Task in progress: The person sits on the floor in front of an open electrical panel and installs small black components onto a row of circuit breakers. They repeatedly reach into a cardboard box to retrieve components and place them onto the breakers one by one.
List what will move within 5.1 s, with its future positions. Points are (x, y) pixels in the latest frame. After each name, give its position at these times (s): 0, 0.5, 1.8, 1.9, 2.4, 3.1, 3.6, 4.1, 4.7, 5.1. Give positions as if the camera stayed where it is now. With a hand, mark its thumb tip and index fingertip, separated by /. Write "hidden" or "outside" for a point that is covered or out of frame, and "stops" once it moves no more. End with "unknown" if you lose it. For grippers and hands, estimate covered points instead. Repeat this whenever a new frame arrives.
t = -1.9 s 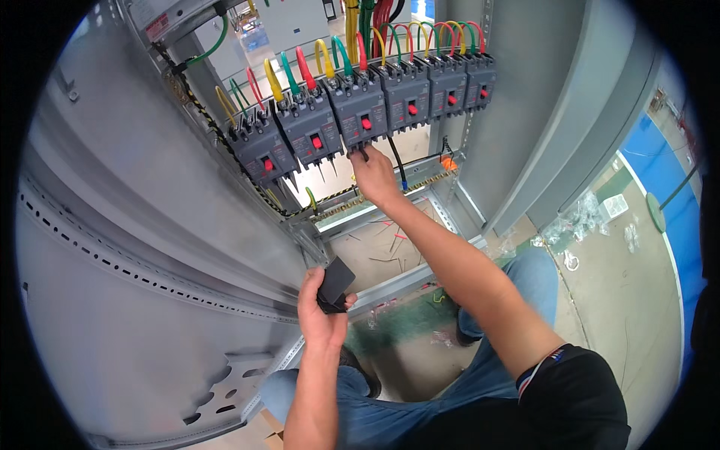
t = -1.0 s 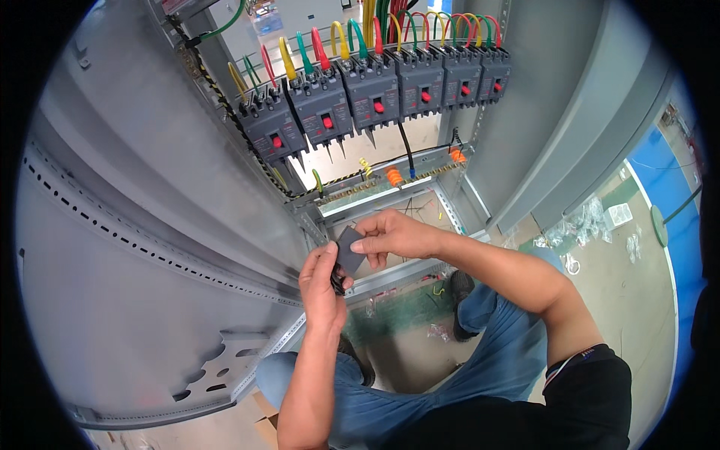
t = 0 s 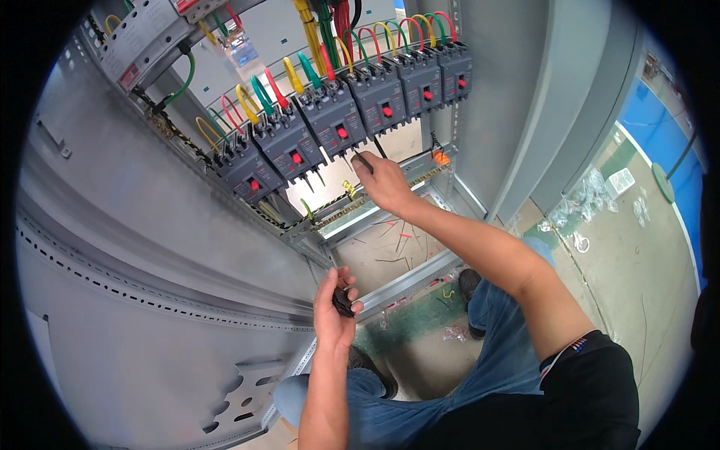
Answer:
stack of black insulating plates: (343, 301) (342, 302) (350, 289) (350, 290) (354, 298) (352, 292) (353, 294) (358, 291) (354, 289) (361, 294)
black insulating plate: hidden hidden (349, 284) (351, 283) (353, 246) (395, 157) (392, 143) (376, 135) (381, 141) (381, 141)
black insulating plate: hidden hidden hidden hidden hidden hidden hidden hidden (362, 277) (364, 249)
left hand: (329, 271)/(345, 270) (329, 271)/(346, 269) (321, 261)/(348, 250) (322, 261)/(350, 249) (347, 264)/(350, 260) (335, 263)/(354, 263) (335, 265)/(355, 265) (340, 265)/(360, 265) (327, 262)/(354, 258) (356, 264)/(354, 260)
right hand: (356, 161)/(359, 162) (358, 160)/(361, 160) (364, 308)/(342, 266) (365, 307)/(344, 266) (360, 246)/(358, 257) (380, 160)/(381, 163) (380, 147)/(383, 149) (365, 141)/(370, 147) (363, 298)/(359, 272) (371, 252)/(354, 247)

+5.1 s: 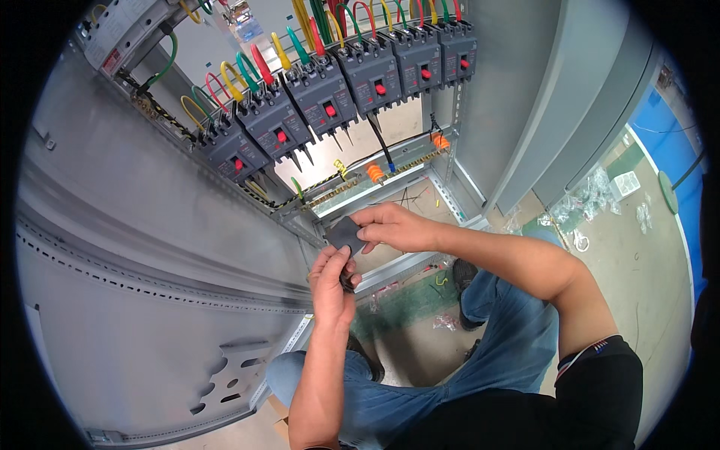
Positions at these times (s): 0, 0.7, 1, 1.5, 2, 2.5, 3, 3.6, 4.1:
stack of black insulating plates: (347, 279) (359, 272) (347, 279) (354, 283) (356, 281) (345, 271) (355, 270) (360, 274) (364, 270)
black insulating plate: (345, 235) (389, 247) (407, 133) (397, 118) (384, 105) (387, 116) stops
black insulating plate: hidden hidden hidden hidden hidden hidden (357, 262) (365, 237) (372, 223)
left hand: (342, 249)/(341, 244) (378, 258)/(374, 255) (345, 239)/(348, 234) (351, 244)/(357, 241) (352, 243)/(359, 241) (319, 241)/(344, 233) (329, 235)/(358, 226) (351, 236)/(364, 229) (352, 235)/(366, 232)
right hand: (357, 237)/(342, 230) (394, 270)/(388, 260) (389, 135)/(390, 141) (387, 120)/(390, 124) (371, 111)/(378, 119) (357, 282)/(349, 250) (366, 275)/(352, 257) (370, 232)/(366, 237) (357, 239)/(343, 223)

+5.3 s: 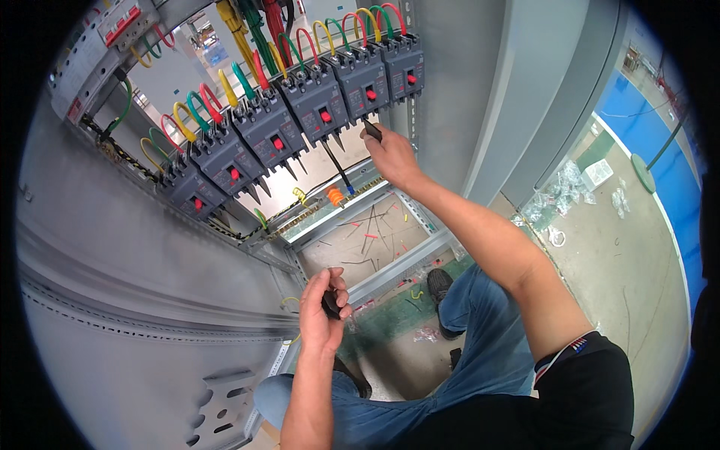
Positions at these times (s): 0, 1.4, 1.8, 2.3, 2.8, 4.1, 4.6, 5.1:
stack of black insulating plates: (331, 304) (318, 310) (320, 299) (317, 305) (324, 304) (320, 288) (327, 305) (328, 304)
black insulating plate: hidden (311, 267) (319, 263) (387, 136) (386, 126) (334, 252) (386, 133) (386, 122)
left hand: (322, 272)/(338, 272) (307, 273)/(314, 265) (314, 271)/(319, 281) (288, 268)/(315, 293) (292, 268)/(320, 293) (336, 269)/(338, 275) (309, 266)/(333, 274) (296, 267)/(321, 292)
right hand: (368, 135)/(368, 135) (320, 259)/(326, 268) (341, 274)/(317, 243) (370, 137)/(372, 138) (372, 127)/(375, 125) (339, 262)/(323, 227) (367, 137)/(367, 146) (376, 127)/(377, 134)

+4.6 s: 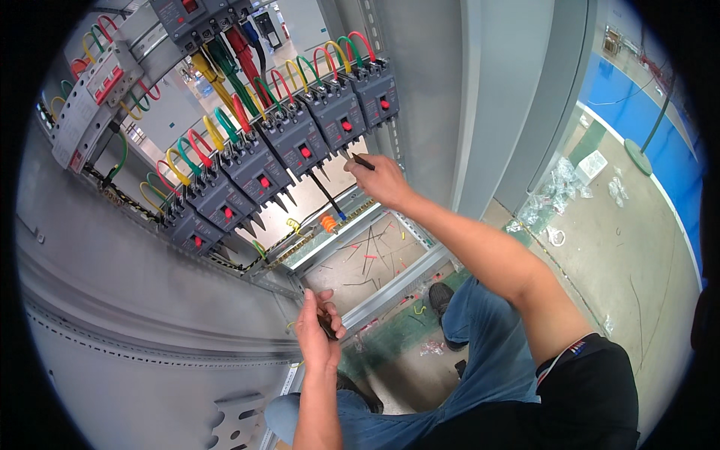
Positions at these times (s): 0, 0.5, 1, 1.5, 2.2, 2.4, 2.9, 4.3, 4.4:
black insulating plate: (363, 162) (363, 150) (358, 143) (357, 149) stops
black insulating plate: hidden hidden hidden hidden (310, 292) (337, 292) (391, 139) hidden hidden
left hand: (306, 291)/(330, 297) (294, 293)/(320, 315) (299, 295)/(323, 317) (281, 301)/(306, 316) (301, 295)/(313, 301) (318, 291)/(330, 298) (327, 295)/(333, 292) outside outside
right hand: (351, 165)/(353, 172) (359, 153)/(362, 159) (348, 143)/(349, 144) (329, 309)/(346, 291) (335, 290)/(324, 269) (351, 293)/(326, 280) (380, 141)/(381, 142) (391, 168)/(391, 159) (394, 181)/(391, 174)

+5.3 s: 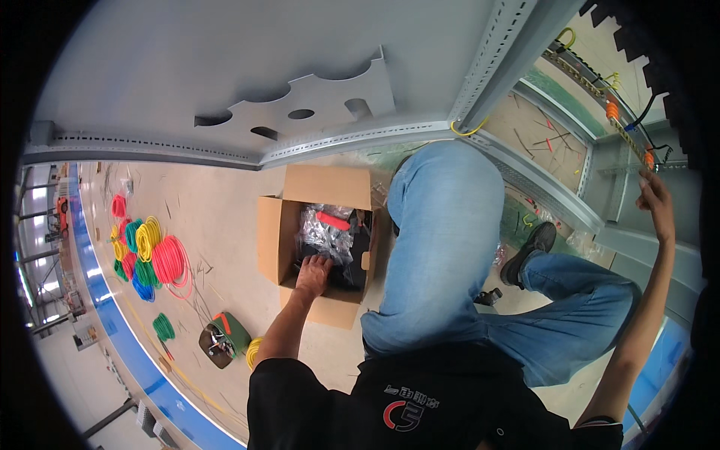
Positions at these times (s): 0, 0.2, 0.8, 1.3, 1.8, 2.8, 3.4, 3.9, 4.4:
stack of black insulating plates: hidden hidden (315, 264) (316, 263) (301, 259) (605, 208) (619, 217) (615, 205) (601, 198)
left hand: (324, 272)/(329, 262) (322, 275)/(330, 262) (323, 277)/(332, 267) (324, 269)/(317, 258) (297, 256)/(293, 244) (606, 173)/(613, 184) (623, 203)/(617, 196) (623, 185)/(621, 178) (616, 188)/(613, 175)
right hand: (643, 181)/(641, 171) (643, 180)/(640, 170) (640, 184)/(637, 174) (637, 183)/(634, 173) (636, 184)/(634, 173) (596, 238)/(634, 171) (601, 244)/(657, 169) (629, 229)/(637, 182) (656, 188)/(644, 189)

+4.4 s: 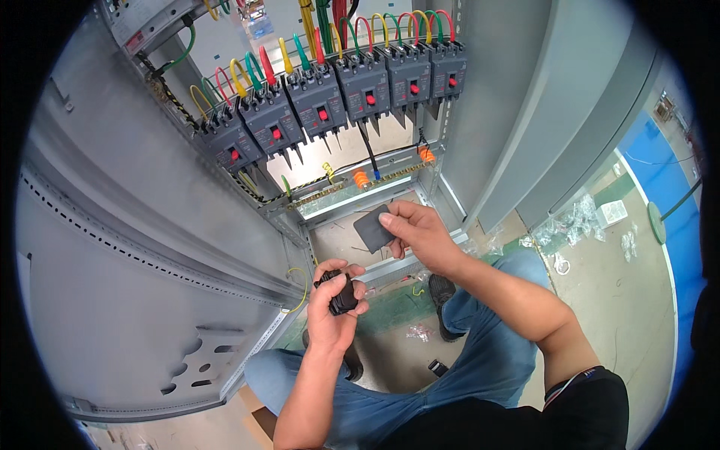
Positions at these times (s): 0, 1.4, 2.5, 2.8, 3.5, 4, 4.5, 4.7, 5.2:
stack of black insulating plates: (339, 292) (352, 294) (355, 296) (360, 294) (360, 291) (350, 279) (337, 284) (325, 287) (323, 286)
black insulating plate: (376, 227) (455, 114) (451, 111) (449, 108) (443, 105) (445, 107) (445, 107) (445, 107) hidden
black insulating plate: hidden hidden hidden hidden hidden (352, 274) (343, 247) (348, 223) (436, 87)
left hand: (338, 278)/(343, 263) (340, 272)/(355, 257) (346, 275)/(360, 262) (352, 274)/(366, 262) (351, 270)/(366, 262) (328, 257)/(355, 239) (323, 264)/(333, 243) (320, 265)/(325, 255) (313, 260)/(321, 257)
right hand: (384, 218)/(382, 228) (448, 114)/(447, 117) (443, 111)/(445, 112) (440, 108)/(439, 110) (436, 110)/(439, 112) (376, 272)/(361, 230) (352, 259)/(339, 244) (351, 217)/(346, 234) (442, 75)/(439, 68)

